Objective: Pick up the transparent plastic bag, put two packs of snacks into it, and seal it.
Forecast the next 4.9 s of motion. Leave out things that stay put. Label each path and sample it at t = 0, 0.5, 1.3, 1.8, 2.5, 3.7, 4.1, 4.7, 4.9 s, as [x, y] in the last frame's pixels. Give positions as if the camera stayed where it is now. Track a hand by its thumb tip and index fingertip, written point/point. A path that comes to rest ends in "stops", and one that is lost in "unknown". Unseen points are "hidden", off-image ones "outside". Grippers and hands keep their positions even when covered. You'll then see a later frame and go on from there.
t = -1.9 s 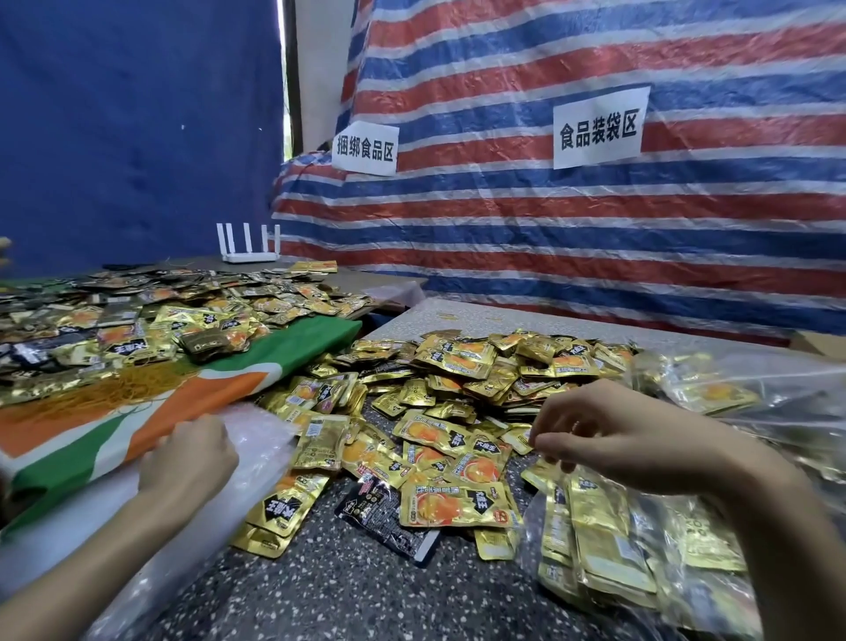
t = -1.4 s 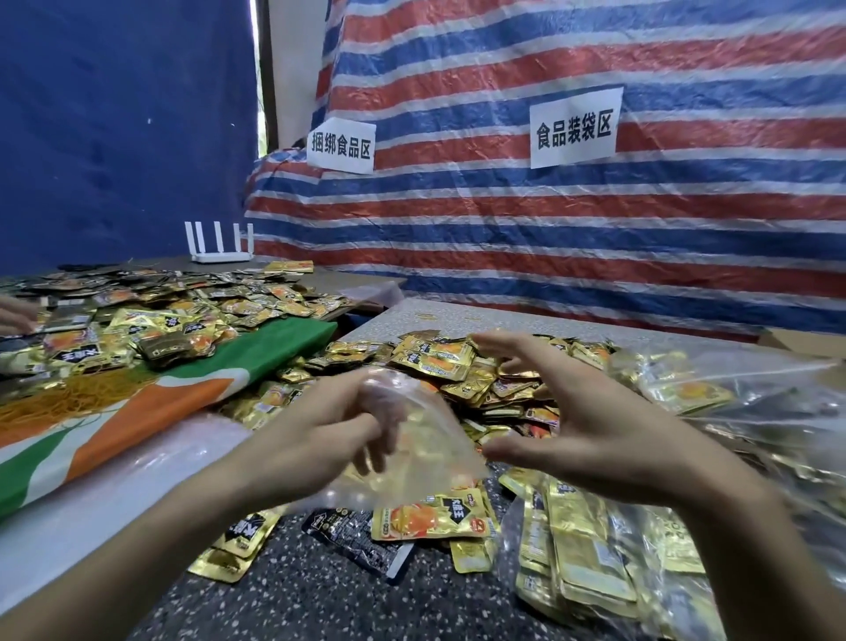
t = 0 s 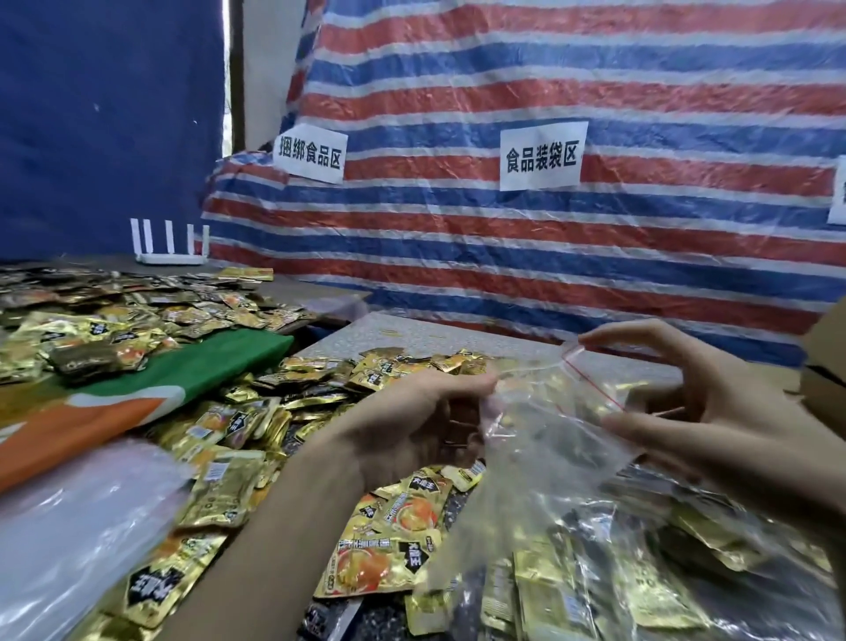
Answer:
clear zip bag with red seal: [535, 463] [536, 516] [531, 495] [494, 508] [509, 487] [474, 493] [479, 501] [481, 509] [484, 518]
gold snack pack with orange picture: hidden hidden [395, 399] [440, 319] [503, 389] [432, 530] [435, 538] [436, 556] [436, 548]
banded gold snack pack with barcode: hidden hidden hidden hidden hidden hidden [419, 406] [440, 295] [460, 347]
left hand: [506, 383]/[513, 409] [438, 373]/[445, 405] [392, 402]/[390, 381] [447, 301]/[438, 308] [535, 394]/[528, 379] [444, 435]/[442, 413] [424, 413]/[424, 388] [419, 285]/[402, 247] [449, 326]/[445, 252]
right hand: [595, 423]/[573, 348] [589, 458]/[580, 478] [546, 449]/[550, 462] [508, 466]/[512, 474] [543, 401]/[535, 415] [529, 473]/[537, 488] [533, 475]/[539, 489] [536, 483]/[541, 492] [539, 481]/[539, 488]

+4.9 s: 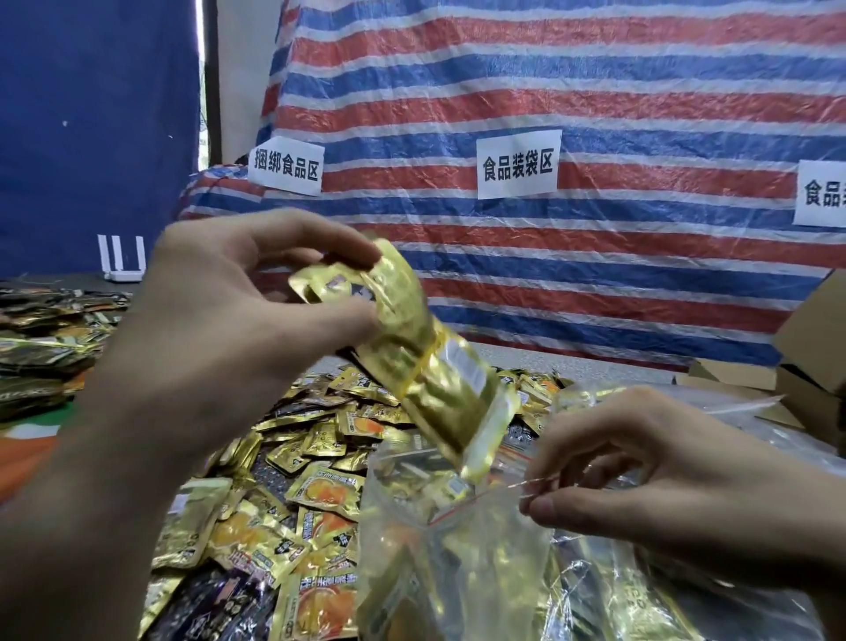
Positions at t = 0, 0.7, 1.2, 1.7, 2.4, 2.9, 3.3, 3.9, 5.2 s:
clear zip bag with red seal: [452, 555] [448, 548] [469, 548] [484, 582] [471, 601] [456, 579] [459, 577] [458, 570] [480, 556]
gold snack pack with orange picture: [397, 595] [395, 580] [428, 580] [446, 625] outside [407, 631] [402, 624] [405, 613] [422, 588]
banded gold snack pack with barcode: [416, 359] [435, 456] [487, 530] [484, 611] outside outside outside outside [514, 626]
left hand: [402, 335]/[397, 252] [461, 437]/[461, 398] [492, 492]/[476, 449] [462, 453]/[471, 474] [404, 525]/[402, 510] [369, 441]/[404, 449] [366, 438]/[389, 430] [355, 457]/[373, 446] [400, 462]/[403, 469]
right hand: [513, 509]/[514, 516] [494, 476]/[506, 484] [488, 457]/[503, 475] [498, 489]/[529, 498] [512, 569]/[536, 542] [611, 517]/[586, 499] [581, 506]/[559, 476] [589, 484]/[560, 465] [597, 480]/[577, 476]

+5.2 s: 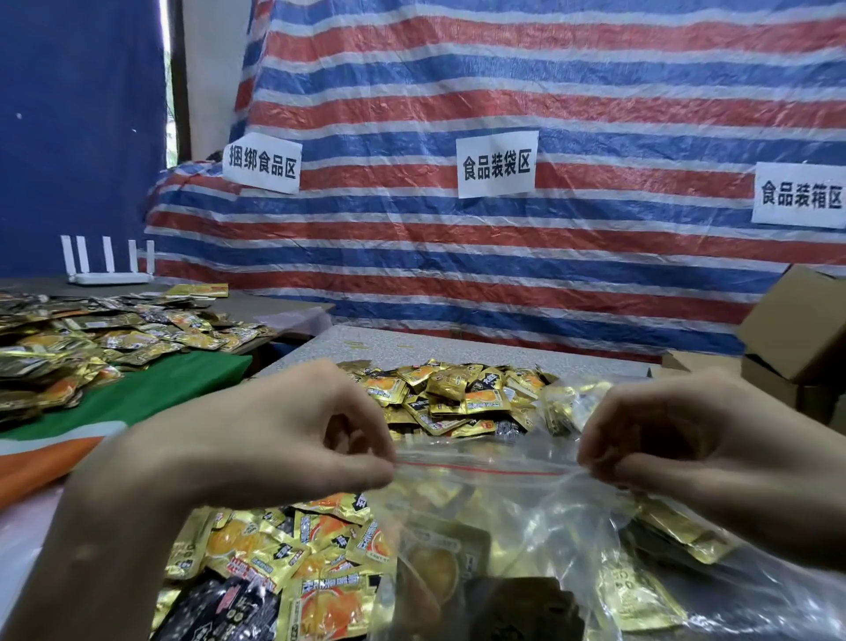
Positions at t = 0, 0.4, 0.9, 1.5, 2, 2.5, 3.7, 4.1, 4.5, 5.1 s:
clear zip bag with red seal: [489, 549] [479, 533] [502, 548] [460, 544] [453, 547] [445, 552] [487, 519] [493, 533] [500, 532] [541, 486]
gold snack pack with orange picture: [436, 582] [431, 582] [445, 598] [453, 588] [450, 592] [444, 601] [445, 563] [450, 575] [463, 576] [500, 513]
banded gold snack pack with barcode: [524, 611] [523, 606] [539, 623] [538, 609] hidden hidden [533, 577] [542, 590] [554, 597] [572, 556]
left hand: [409, 464]/[411, 471] [371, 449]/[400, 407] [428, 455]/[409, 466] [427, 480]/[424, 476] [444, 464]/[417, 483] [467, 484]/[429, 514] [423, 440]/[402, 482] [416, 436]/[396, 479] [406, 439]/[384, 471] [415, 382]/[403, 394]
right hand: [591, 473]/[576, 471] [609, 476]/[586, 458] [568, 489]/[544, 438] [437, 472]/[427, 456] [432, 484]/[419, 453] [428, 500]/[424, 469] [548, 470]/[553, 470] [584, 474]/[580, 475] [598, 475]/[606, 485] [630, 460]/[693, 490]

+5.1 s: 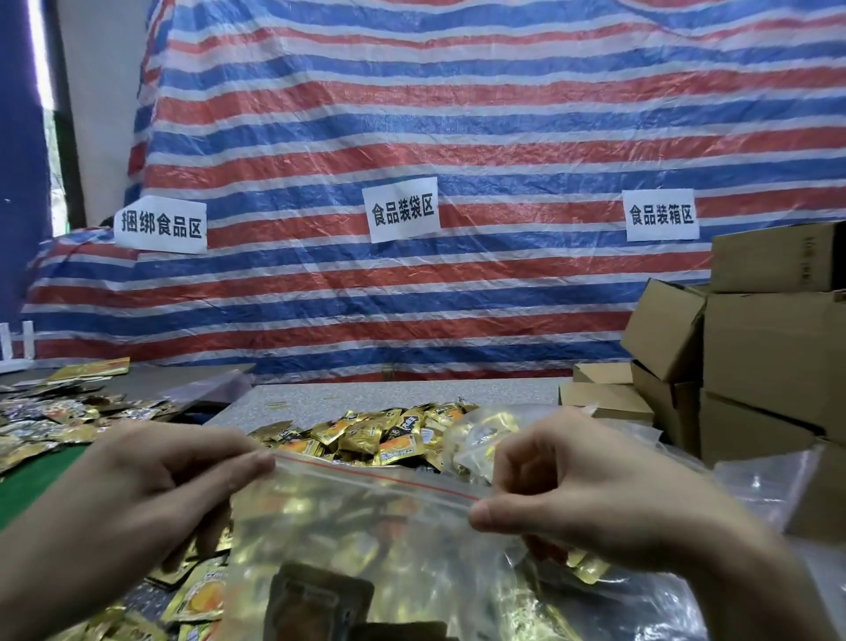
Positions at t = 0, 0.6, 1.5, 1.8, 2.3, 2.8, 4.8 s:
clear zip bag with red seal: [364, 562] [499, 554] [468, 626] stops
gold snack pack with orange picture: [315, 605] [481, 550] hidden hidden [399, 608] stops
banded gold snack pack with barcode: [400, 632] [503, 612] outside stops
left hand: [260, 462]/[263, 472] [509, 464]/[521, 470] outside outside outside [173, 580]/[174, 619] unknown
right hand: [459, 511]/[512, 531] [516, 455]/[540, 441] [267, 635]/[264, 615] [269, 633]/[266, 623] [273, 625]/[270, 609] [292, 612]/[290, 616] unknown

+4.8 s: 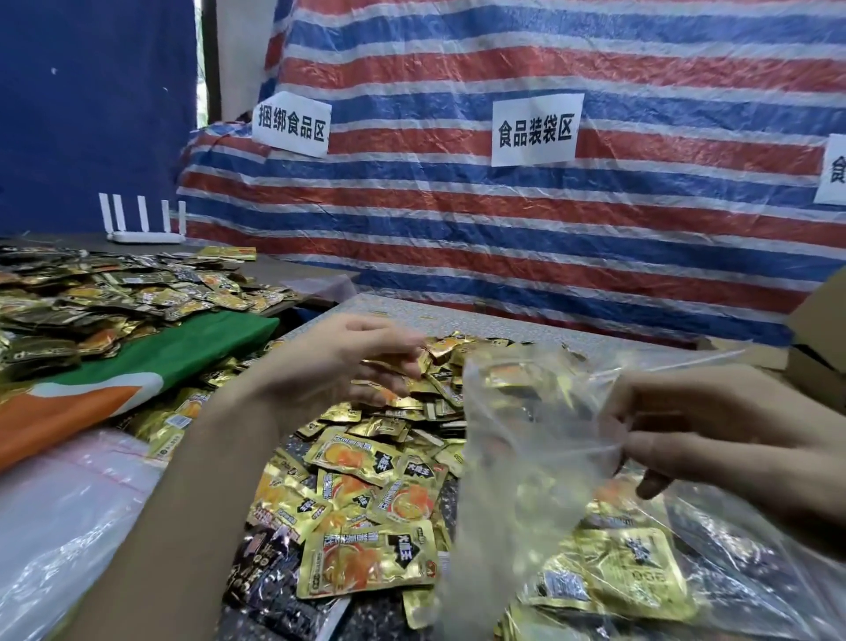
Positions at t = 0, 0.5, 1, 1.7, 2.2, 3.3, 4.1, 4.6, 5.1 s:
clear zip bag: hidden hidden [530, 497] [479, 508] [525, 450] [503, 475] [515, 478] [485, 513] [481, 551]
banded gold snack pack: hidden hidden [385, 394] [489, 330] [507, 503] [479, 552] [496, 562] [482, 586] [453, 604]
banded gold snack pack: hidden hidden hidden hidden hidden hidden [392, 334] [439, 277] [502, 429]

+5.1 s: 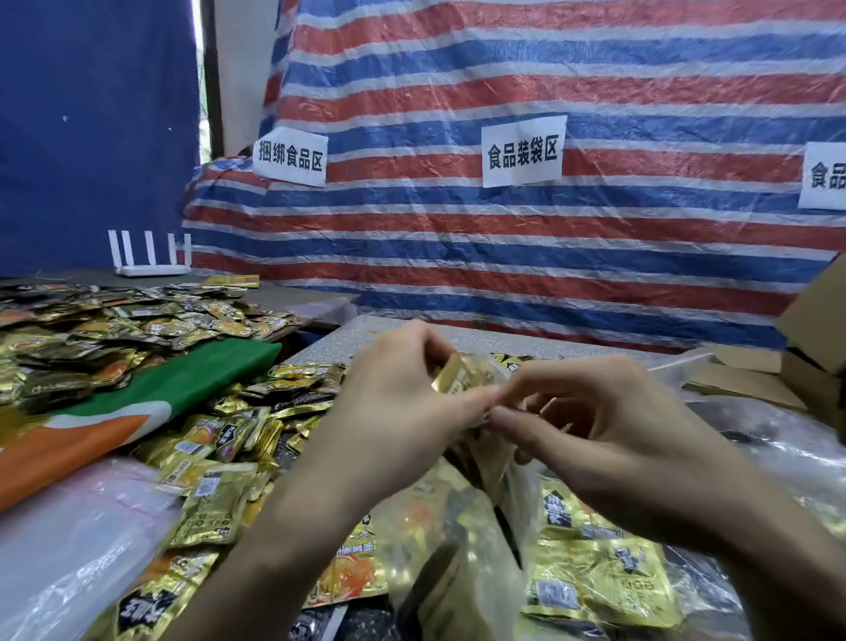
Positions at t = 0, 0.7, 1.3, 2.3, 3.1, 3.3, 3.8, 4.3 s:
clear zip bag: [460, 542] [449, 516] [433, 517] [394, 528] [387, 548] [423, 559] [443, 550] [456, 559]
banded gold snack pack: [436, 588] [403, 579] [386, 574] hidden hidden hidden hidden hidden
banded gold snack pack: [482, 436] [435, 573] [418, 585] [378, 588] [371, 592] [386, 604] [390, 607] [406, 613]
left hand: [511, 386]/[467, 367] [427, 435]/[423, 424] [342, 425]/[357, 385] [375, 440]/[359, 433] [400, 443]/[378, 466] [416, 446]/[400, 473] [407, 438]/[395, 463] [409, 444]/[393, 465]
right hand: [488, 416]/[476, 428] [487, 467]/[523, 467] [526, 472]/[511, 426] [373, 448]/[383, 385] [387, 433]/[410, 445] [447, 449]/[465, 468] [559, 488]/[563, 504] [611, 525]/[616, 534]

